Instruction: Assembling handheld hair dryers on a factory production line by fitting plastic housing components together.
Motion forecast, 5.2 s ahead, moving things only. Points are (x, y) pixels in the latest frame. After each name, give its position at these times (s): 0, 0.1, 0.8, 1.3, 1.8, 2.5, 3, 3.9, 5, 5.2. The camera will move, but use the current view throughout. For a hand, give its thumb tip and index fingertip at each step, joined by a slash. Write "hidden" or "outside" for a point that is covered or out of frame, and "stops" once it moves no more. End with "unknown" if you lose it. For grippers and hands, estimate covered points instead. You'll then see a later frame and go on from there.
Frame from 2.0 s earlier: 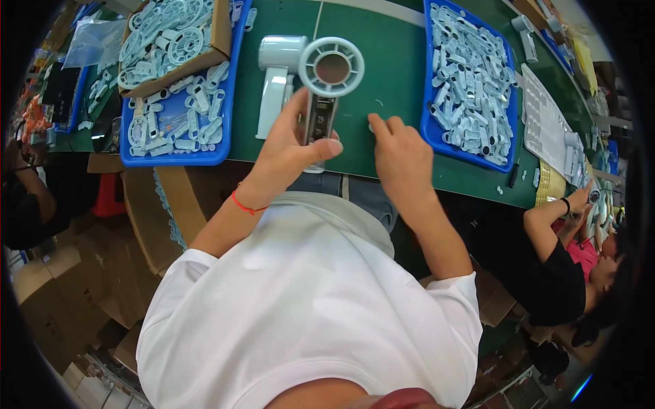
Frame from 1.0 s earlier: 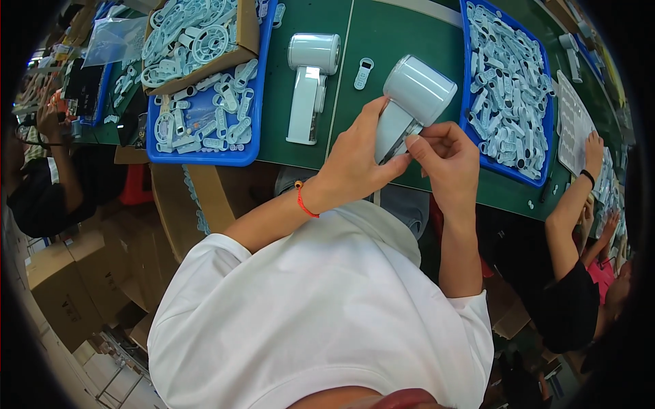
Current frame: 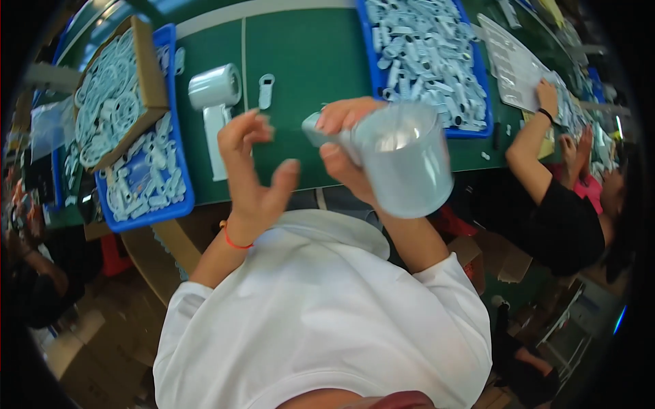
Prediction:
pale blue handheld dryer: (384, 148) (355, 140) (312, 144) (317, 149) (313, 95) outside outside hidden hidden hidden
pale blue handheld dryer: hidden hidden hidden hidden hidden outside outside (324, 93) (334, 99) (347, 99)
small pale blue handle cover: hidden hidden hidden hidden (340, 129) (239, 25) outside hidden hidden hidden
small pale blue handle cover: hidden hidden hidden hidden hidden (404, 86) (389, 95) (341, 127) (341, 128) (349, 131)
left hand: (290, 159)/(265, 117) (284, 164)/(288, 148) (315, 170)/(320, 134) (317, 171)/(325, 139) (333, 150)/(311, 94) outside outside (331, 155)/(310, 104) (342, 147)/(314, 111) (347, 154)/(327, 116)
right hand: (313, 152)/(316, 119) (312, 150)/(322, 125) (341, 174)/(331, 135) (340, 171)/(332, 138) (323, 148)/(325, 108) (399, 110)/(396, 89) (402, 125)/(390, 97) (342, 133)/(342, 105) (335, 130)/(345, 114) (351, 129)/(345, 85)

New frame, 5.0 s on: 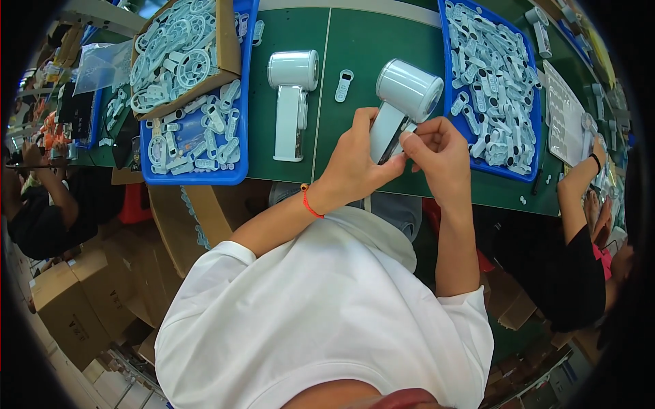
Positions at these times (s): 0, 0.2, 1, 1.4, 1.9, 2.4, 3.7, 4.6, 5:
pale blue handheld dryer: (401, 107) (415, 111) (412, 102) (420, 111) (420, 106) (419, 100) (374, 132) (384, 132) (397, 10)
small pale blue handle cover: (403, 137) (413, 143) (412, 134) (416, 144) (418, 137) (411, 131) hidden hidden (386, 43)
left hand: (403, 156)/(383, 114) (408, 164)/(395, 123) (409, 163)/(391, 94) (410, 163)/(400, 113) (413, 157)/(411, 123) (408, 155)/(407, 101) (379, 157)/(391, 127) (383, 149)/(392, 94) (406, 71)/(384, 48)
right hand: (400, 139)/(409, 124) (423, 143)/(417, 97) (414, 127)/(415, 134) (422, 133)/(422, 92) (424, 137)/(415, 92) (408, 130)/(411, 85) (399, 162)/(401, 124) (397, 166)/(412, 124) (474, 126)/(480, 115)

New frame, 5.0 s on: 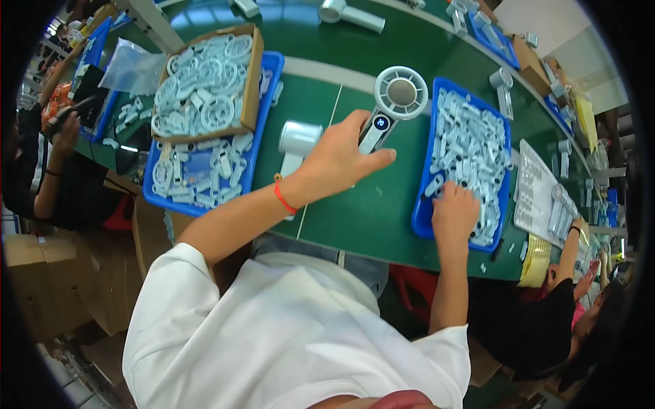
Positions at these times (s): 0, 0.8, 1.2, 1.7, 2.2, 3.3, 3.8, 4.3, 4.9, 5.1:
pale blue handheld dryer: (390, 108) (476, 75) stops
pale blue handheld dryer: (349, 15) (357, 17) (347, 17) (388, 159) (384, 185) (390, 196) (393, 188) (369, 167) (373, 182) (375, 181)
small pale blue handle cover: (376, 132) (311, 18) (311, 18) hidden hidden hidden hidden hidden hidden hidden
small pale blue handle cover: hidden (433, 205) (423, 237) (407, 212) (383, 206) (387, 213) (388, 210) (412, 216) (386, 202) (384, 206)
left hand: (387, 155)/(373, 131) (389, 13)/(363, 10) (373, 26)/(356, 17) (383, 197)/(384, 160) (380, 229)/(375, 168) (384, 238)/(385, 197) (370, 230)/(379, 170) (372, 214)/(368, 163) (372, 230)/(365, 167) (380, 235)/(368, 166)
right hand: (441, 199)/(446, 190) (421, 210)/(428, 194) (419, 239)/(426, 220) (410, 215)/(415, 191) (385, 207)/(393, 193) (398, 218)/(394, 178) (379, 220)/(385, 211) (403, 221)/(413, 194) (382, 209)/(395, 193) (384, 209)/(393, 194)

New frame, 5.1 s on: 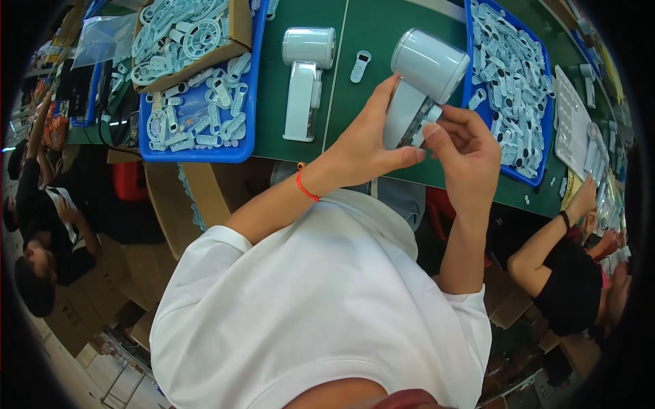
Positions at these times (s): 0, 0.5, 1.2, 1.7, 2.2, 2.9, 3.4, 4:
pale blue handheld dryer: (420, 85) (422, 75) (422, 88) (438, 100) (441, 93) (445, 148) (457, 156) (409, 139)
pale blue handheld dryer: hidden hidden hidden hidden hidden outside outside (382, 9)
left hand: (424, 159)/(401, 77) (428, 153)/(392, 75) (416, 149)/(402, 102) (419, 155)/(414, 103) (422, 151)/(419, 98) outside outside (401, 167)/(433, 133)
right hand: (427, 126)/(435, 109) (424, 124)/(430, 105) (412, 126)/(425, 102) (439, 121)/(423, 81) (438, 129)/(431, 73) (386, 166)/(393, 133) (402, 150)/(410, 136) (400, 169)/(418, 126)

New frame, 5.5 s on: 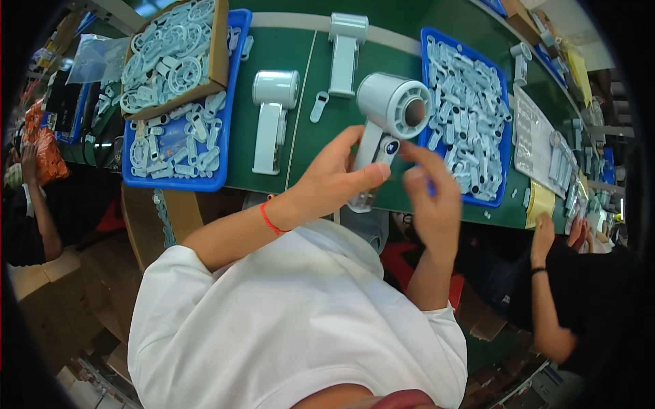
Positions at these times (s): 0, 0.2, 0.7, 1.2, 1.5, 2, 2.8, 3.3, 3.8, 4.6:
pale blue handheld dryer: (383, 129) (351, 2) (497, 45) stops
pale blue handheld dryer: outside outside outside outside outside (362, 122) (387, 128) (398, 144) (394, 143) (401, 185)
small pale blue handle cover: (386, 156) (352, 4) outside outside hidden hidden hidden hidden hidden hidden
small pale blue handle cover: hidden (437, 148) (442, 136) (430, 157) (399, 152) (396, 164) (386, 161) (391, 172) (389, 166) hidden
left hand: (388, 166)/(379, 131) (362, 17)/(346, 10) outside outside outside (374, 184)/(361, 120) (380, 181)/(365, 118) (384, 192)/(380, 141) (384, 183)/(377, 141) (338, 183)/(345, 180)
right hand: (408, 170)/(408, 148) (447, 152)/(445, 137) (444, 153)/(439, 129) (431, 160)/(437, 142) (400, 156)/(406, 131) (400, 164)/(401, 144) (386, 162)/(393, 153) (403, 176)/(397, 126) (395, 181)/(393, 127) (358, 169)/(378, 156)

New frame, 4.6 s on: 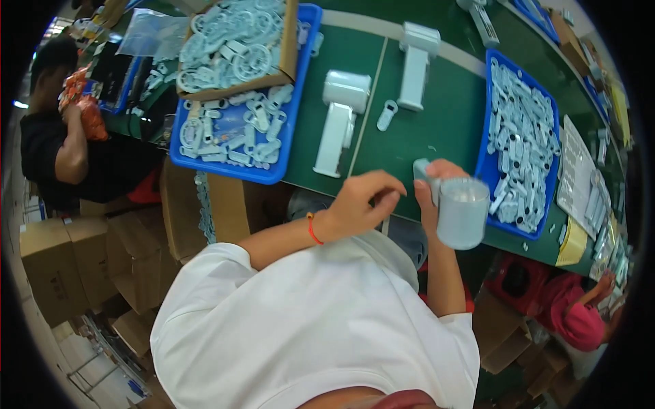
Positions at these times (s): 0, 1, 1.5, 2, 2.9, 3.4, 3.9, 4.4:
pale blue handheld dryer: (417, 61) (417, 61) (417, 61) (417, 61) (417, 61) (417, 61) (417, 61) (431, 49)
pale blue handheld dryer: (453, 204) (402, 178) (405, 174) (409, 178) (450, 161) (463, 21) outside outside
small pale blue handle cover: hidden hidden hidden hidden (459, 183) (467, 19) (448, 5) outside
left hand: (392, 194)/(399, 192) (404, 186)/(414, 173) (404, 178)/(411, 169) (398, 192)/(421, 169) (426, 185)/(426, 151) (477, 32)/(459, 34) outside (423, 74)/(408, 21)
right hand: (413, 182)/(434, 173) (413, 200)/(428, 176) (411, 197)/(429, 172) (414, 200)/(427, 176) (471, 192)/(436, 170) (517, 173)/(525, 160) (500, 148)/(509, 133) (442, 188)/(441, 163)

